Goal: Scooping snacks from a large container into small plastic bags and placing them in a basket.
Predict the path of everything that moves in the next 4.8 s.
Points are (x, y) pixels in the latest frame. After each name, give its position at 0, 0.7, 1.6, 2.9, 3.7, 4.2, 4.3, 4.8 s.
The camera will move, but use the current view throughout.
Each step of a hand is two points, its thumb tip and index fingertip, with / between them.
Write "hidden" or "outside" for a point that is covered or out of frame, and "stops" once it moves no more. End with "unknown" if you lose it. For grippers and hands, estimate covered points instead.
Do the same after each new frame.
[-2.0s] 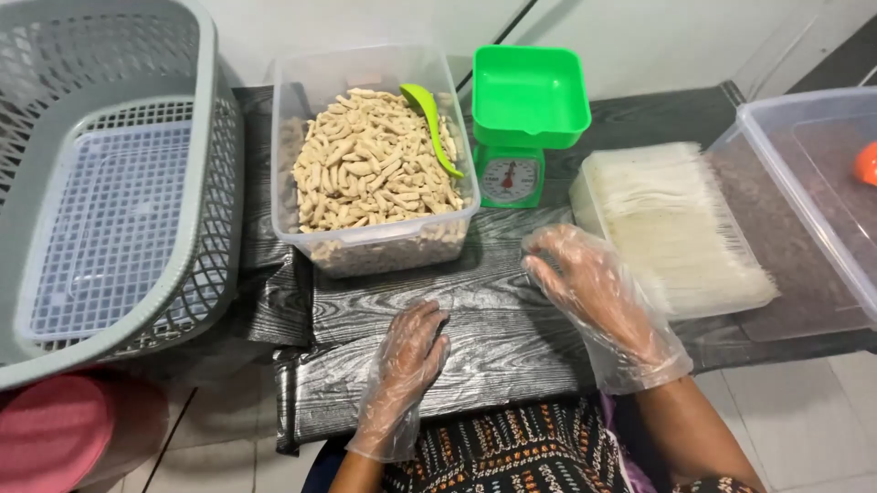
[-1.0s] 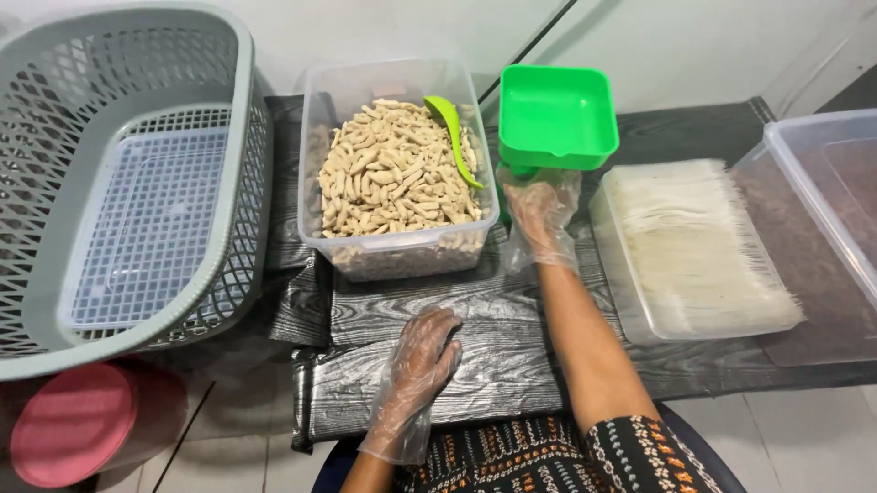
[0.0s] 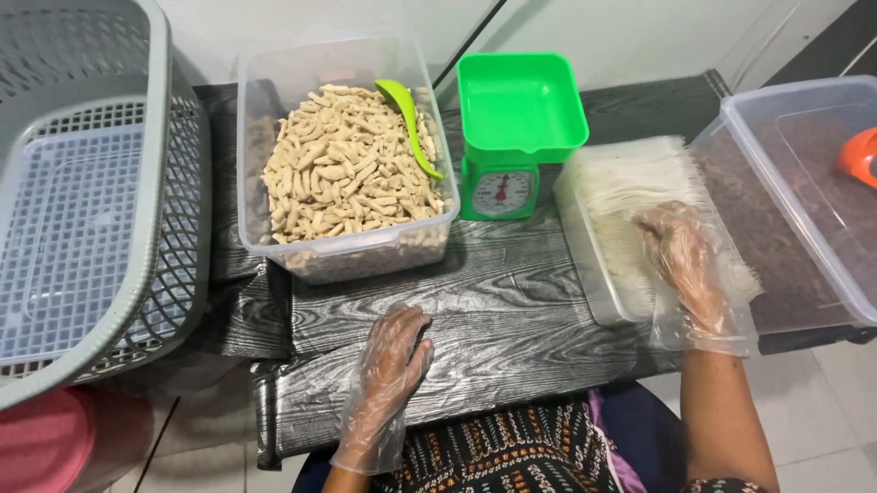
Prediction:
small stack of clear plastic bags: hidden (640, 188) (632, 178) (397, 307) (386, 311) stops
left hand: (428, 342)/(427, 316) (427, 342)/(427, 316) (425, 342)/(425, 317) (384, 326)/(356, 278) (439, 343)/(419, 276) (438, 346)/(418, 263) (444, 347)/(418, 266) (448, 350)/(426, 266)
right hand: (640, 224)/(635, 224) (632, 206)/(635, 215) (690, 198)/(674, 199) (466, 319)/(468, 297) (452, 321)/(449, 304) (451, 328)/(452, 296) (451, 332)/(452, 295) (455, 303)/(449, 268)

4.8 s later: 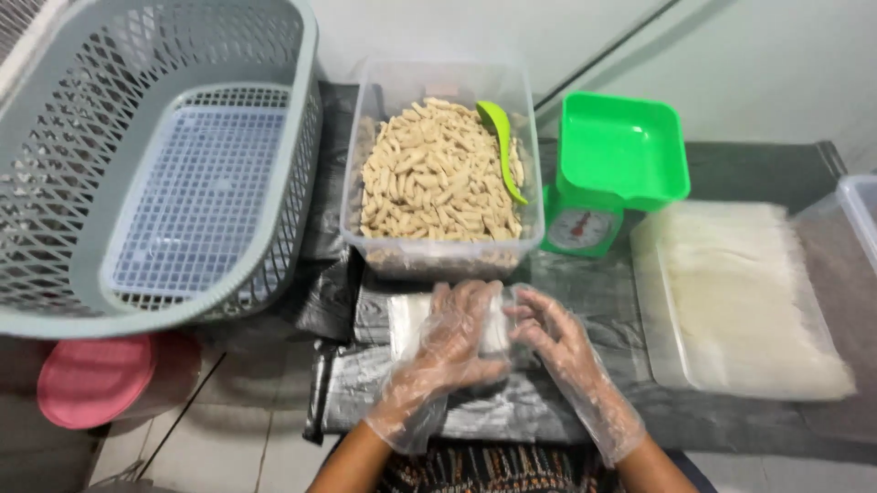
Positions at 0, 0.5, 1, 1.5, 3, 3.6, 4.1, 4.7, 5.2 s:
green kitchen scale: (610, 178) (610, 178) (610, 178) (610, 178) (606, 172) (623, 154) stops
clear tub of plastic bags: (736, 301) (736, 301) (736, 301) (736, 301) (736, 301) (736, 301) (731, 292) (718, 228) (732, 182)
small stack of clear plastic bags: (445, 325) (427, 313) (418, 303) hidden (454, 314) stops
single clear plastic bag: hidden hidden (468, 314) (412, 290) (395, 146) (392, 147) (391, 145) (393, 147) (401, 149)
left hand: (505, 372)/(499, 287) (514, 328)/(509, 265) (473, 351)/(474, 279) (427, 304)/(404, 236) (428, 171)/(373, 105) (428, 170)/(376, 107) (426, 168)/(375, 105) (429, 171)/(376, 106) (437, 179)/(382, 109)
right hand: (521, 328)/(518, 293) (514, 306)/(512, 316) (496, 315)/(490, 320) (501, 263)/(504, 262) (545, 202)/(600, 215) (627, 314)/(675, 274) (668, 380)/(693, 338) (684, 296)/(677, 281) (685, 223)/(689, 207)

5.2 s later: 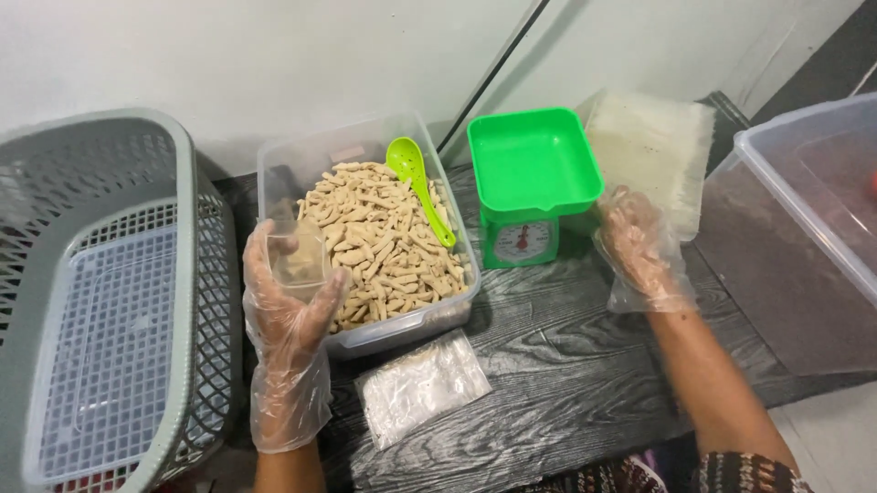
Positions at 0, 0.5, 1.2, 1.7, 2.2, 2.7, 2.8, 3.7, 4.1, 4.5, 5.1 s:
clear tub of plastic bags: (647, 164) (688, 138) (684, 128) (654, 161) stops
single clear plastic bag: (300, 256) (318, 258) (311, 252) (256, 256) (319, 230) (302, 225) (293, 231) (278, 249) (272, 256) (280, 247) (280, 243)
lime green scoop: (418, 183) (418, 183) (418, 183) (418, 183) (418, 183) (418, 183) (418, 183) (399, 164) (397, 225) (392, 290) (351, 214)
left hand: (349, 275)/(267, 221) (370, 277)/(288, 224) (343, 261)/(263, 219) (318, 246)/(176, 225) (344, 250)/(268, 192) (329, 230)/(265, 186) (325, 236)/(245, 189) (319, 259)/(228, 213) (303, 266)/(223, 218) (315, 265)/(229, 214) (318, 268)/(234, 211)
right hand: (618, 215)/(616, 199) (620, 145)/(633, 131) (634, 168)/(647, 147) (510, 314)/(501, 287) (328, 211)/(325, 185) (334, 178)/(324, 176) (352, 190)/(342, 185) (415, 147)/(415, 151) (431, 220)/(469, 229) (460, 271)/(423, 270) (348, 210)/(325, 208)

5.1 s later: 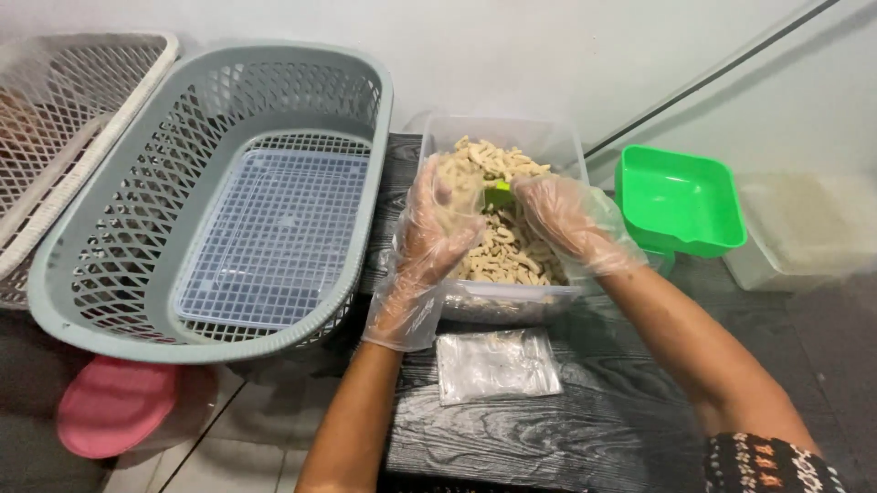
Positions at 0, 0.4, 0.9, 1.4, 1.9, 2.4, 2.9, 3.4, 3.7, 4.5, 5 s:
single clear plastic bag: (460, 189) (456, 183) (458, 176) (483, 203) (472, 192) (475, 193) (485, 196) (472, 195) (472, 196) (475, 195) (482, 196)
lime green scoop: (504, 190) (510, 163) (460, 242) (533, 200) (516, 233) (553, 181) (528, 148) (537, 187) (506, 224) (536, 230) (534, 148)
left hand: (488, 219)/(432, 152) (493, 219)/(430, 145) (489, 217)/(432, 140) (503, 224)/(483, 163) (492, 213)/(449, 156) (503, 217)/(447, 155) (517, 223)/(456, 154) (501, 217)/(448, 159) (500, 222)/(450, 162) (506, 221)/(454, 161) (510, 224)/(459, 160)
right hand: (503, 186)/(484, 178) (512, 189)/(500, 184) (511, 218)/(506, 215) (581, 235)/(584, 237) (551, 244)/(560, 248) (573, 201)/(579, 195) (564, 186)/(581, 180) (572, 211)/(584, 231) (540, 242)/(549, 253) (553, 239)/(550, 224) (559, 178)/(579, 190)

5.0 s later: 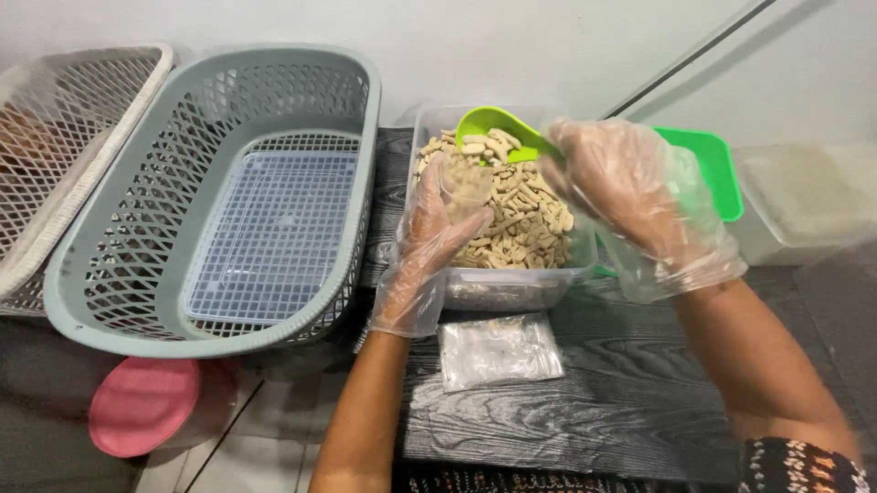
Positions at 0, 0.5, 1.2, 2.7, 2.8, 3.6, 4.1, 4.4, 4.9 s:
lime green scoop: (514, 134) (515, 134) (508, 234) (513, 233) (521, 235) (549, 156) (490, 143) (521, 146) (546, 223)
right hand: (541, 162)/(562, 174) (543, 178)/(554, 190) (530, 226)/(532, 223) (555, 221)/(561, 231) (560, 224)/(565, 234) (566, 177)/(597, 177) (539, 199)/(564, 203) (563, 206)/(586, 209) (552, 230)/(572, 234)

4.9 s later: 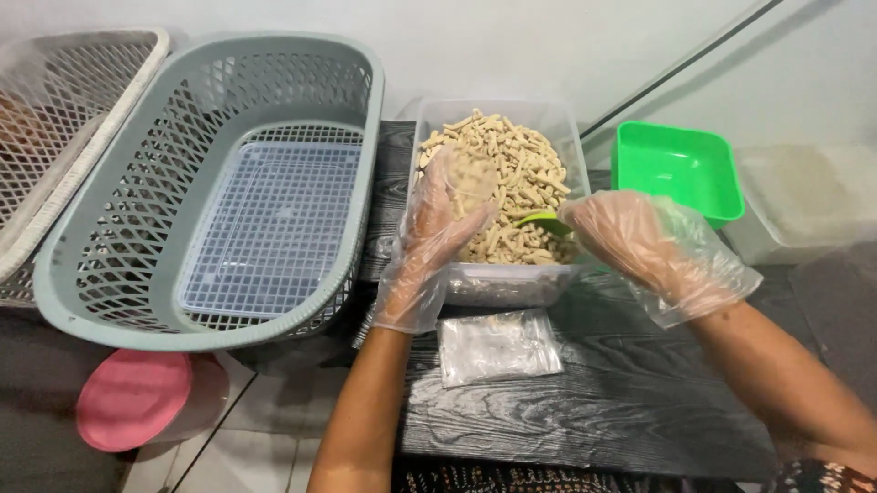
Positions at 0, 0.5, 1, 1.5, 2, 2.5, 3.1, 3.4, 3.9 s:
lime green scoop: (548, 219) (541, 213) (564, 141) (518, 132) (524, 133) (503, 205) (520, 222) (527, 231) (534, 215)
right hand: (554, 226)/(574, 231) (553, 214)/(564, 212) (605, 158)/(606, 164) (574, 158)/(586, 172) (588, 205)/(596, 219) (539, 211)/(545, 225) (553, 220)/(551, 227) (556, 219)/(549, 227) (557, 219)/(544, 203)

